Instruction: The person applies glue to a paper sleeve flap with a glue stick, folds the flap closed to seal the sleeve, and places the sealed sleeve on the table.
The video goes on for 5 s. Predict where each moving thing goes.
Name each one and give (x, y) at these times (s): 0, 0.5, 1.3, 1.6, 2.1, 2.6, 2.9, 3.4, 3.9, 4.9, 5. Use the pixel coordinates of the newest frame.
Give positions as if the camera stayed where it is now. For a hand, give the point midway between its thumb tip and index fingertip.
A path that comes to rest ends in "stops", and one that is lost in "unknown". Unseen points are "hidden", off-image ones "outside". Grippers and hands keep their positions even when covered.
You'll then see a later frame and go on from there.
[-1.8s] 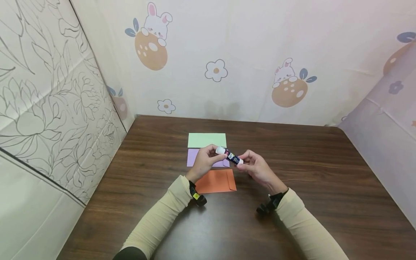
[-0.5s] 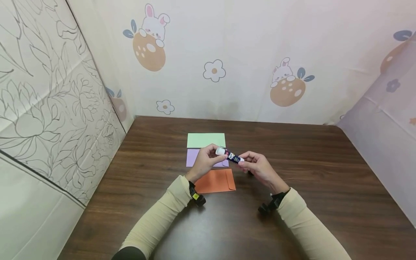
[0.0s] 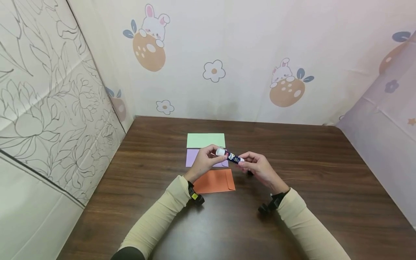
glue stick tube: (230, 156) (229, 156) (229, 155) (230, 155) (234, 155) (238, 155) (238, 155) (239, 154) (243, 152) (251, 152) (251, 152)
left hand: (231, 156) (230, 155) (229, 156) (230, 155) (235, 155) (240, 155) (239, 155) (239, 159) (247, 164) (261, 170) (260, 171)
right hand: (245, 162) (244, 161) (243, 157) (241, 157) (239, 156) (242, 157) (243, 157) (245, 155) (248, 154) (258, 153) (257, 153)

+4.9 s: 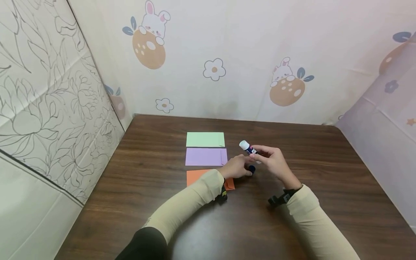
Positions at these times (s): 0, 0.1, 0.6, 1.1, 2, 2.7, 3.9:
glue stick tube: (251, 151) (251, 151) (252, 151) (251, 152) (249, 153) (247, 154) (242, 160)
dark blue glue stick cap: (251, 170) (251, 170) (249, 169) (240, 163) (232, 157) (227, 154) (228, 152)
left hand: (260, 169) (260, 171) (256, 169) (247, 164) (241, 158) (236, 154) (235, 152)
right hand: (258, 152) (257, 152) (259, 152) (258, 153) (255, 153) (253, 155) (248, 162)

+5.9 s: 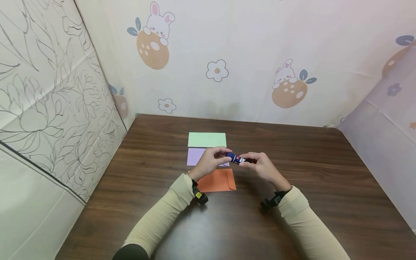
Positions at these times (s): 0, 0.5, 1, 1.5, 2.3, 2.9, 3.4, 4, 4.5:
glue stick tube: (242, 160) (241, 164) (241, 165) (241, 163) (240, 163) (242, 160) (244, 159) (250, 161) (254, 162)
dark blue glue stick cap: (231, 157) (230, 159) (231, 159) (230, 158) (229, 157) (231, 156) (234, 155) (240, 157) (244, 158)
left hand: (238, 157) (238, 159) (237, 159) (238, 158) (235, 156) (235, 156) (232, 155) stops
right hand: (245, 163) (244, 165) (243, 164) (243, 165) (241, 163) (243, 162) (246, 160) (253, 162) (258, 162)

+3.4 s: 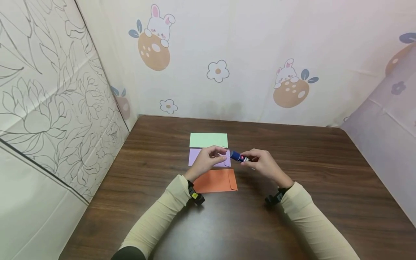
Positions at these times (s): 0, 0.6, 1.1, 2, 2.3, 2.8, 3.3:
glue stick tube: (245, 160) (251, 161) (255, 163) (258, 167) stops
dark blue glue stick cap: (235, 155) (241, 157) (246, 158) (248, 163) stops
right hand: (247, 161) (255, 162) (260, 163) (262, 166) (262, 167) (262, 165) (262, 159)

